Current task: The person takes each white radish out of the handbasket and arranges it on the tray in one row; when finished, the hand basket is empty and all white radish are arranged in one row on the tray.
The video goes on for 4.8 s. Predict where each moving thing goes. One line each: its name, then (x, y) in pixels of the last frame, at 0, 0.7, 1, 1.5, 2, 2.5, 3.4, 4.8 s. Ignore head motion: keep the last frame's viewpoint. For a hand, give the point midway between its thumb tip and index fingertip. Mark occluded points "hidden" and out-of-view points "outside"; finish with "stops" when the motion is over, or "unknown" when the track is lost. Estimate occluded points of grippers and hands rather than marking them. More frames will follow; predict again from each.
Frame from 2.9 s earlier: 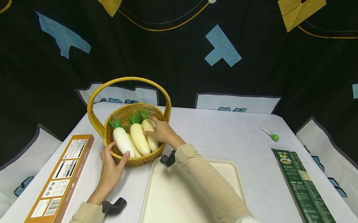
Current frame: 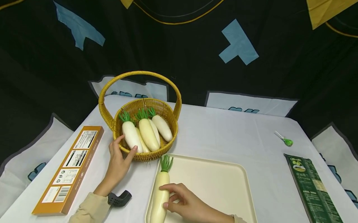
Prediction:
pale yellowish radish with green top: (148, 134) (148, 134) (148, 134) (148, 134) (148, 134) (148, 135) (149, 134) (160, 143)
right hand: (158, 195) (164, 188) (167, 171) (157, 134) (150, 120) (146, 125) (142, 128) (159, 133)

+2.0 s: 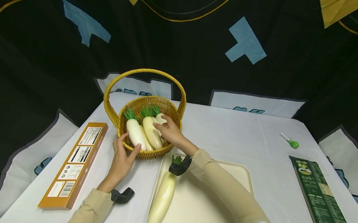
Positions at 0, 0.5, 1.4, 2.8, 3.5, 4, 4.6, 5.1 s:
pale yellowish radish with green top: (152, 133) (152, 133) (152, 132) (164, 141) (187, 188) (185, 196) stops
right hand: (154, 118) (150, 123) (146, 126) (163, 132) (183, 180) (181, 193) (177, 194) (179, 197)

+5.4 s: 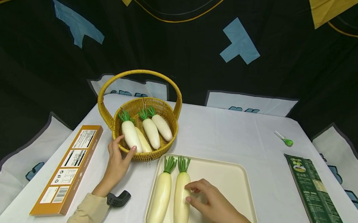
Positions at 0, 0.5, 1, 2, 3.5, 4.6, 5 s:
white radish with green top: (162, 126) (162, 126) (162, 126) (163, 127) (158, 128) (158, 135) (187, 156)
right hand: (181, 191) (194, 159) (188, 131) (152, 115) (149, 124) (152, 130) (182, 150)

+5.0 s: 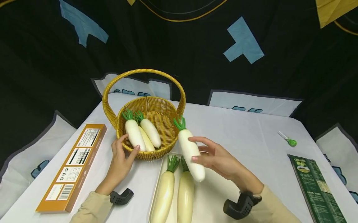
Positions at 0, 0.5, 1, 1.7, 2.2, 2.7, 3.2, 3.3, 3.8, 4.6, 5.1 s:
white radish with green top: (191, 155) (205, 192) (203, 197) (198, 197) stops
right hand: (186, 149) (199, 187) (195, 194) (193, 195) (201, 184) (190, 162) (171, 124) (167, 120) (152, 112) (147, 126) (143, 129)

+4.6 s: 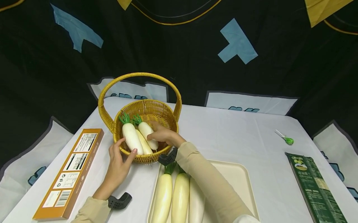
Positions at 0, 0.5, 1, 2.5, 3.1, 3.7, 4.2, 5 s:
white radish with green top: (148, 135) (148, 135) (144, 133) (218, 192) (212, 199) (214, 199) (211, 199) (210, 208)
right hand: (145, 129) (140, 132) (139, 130) (212, 194) (207, 204) (206, 202) (205, 190) (166, 160)

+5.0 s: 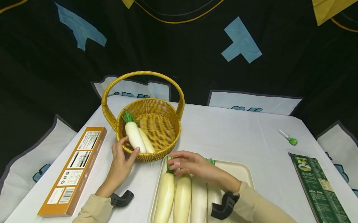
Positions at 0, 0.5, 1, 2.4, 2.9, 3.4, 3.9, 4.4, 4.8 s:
white radish with green top: (135, 137) (135, 137) (135, 137) (138, 134) (143, 130) (161, 126) (215, 152) (240, 197) (233, 203)
right hand: (169, 159) (151, 129) (139, 123) (133, 129) (138, 124) (158, 121) (210, 148) (233, 193) (231, 201)

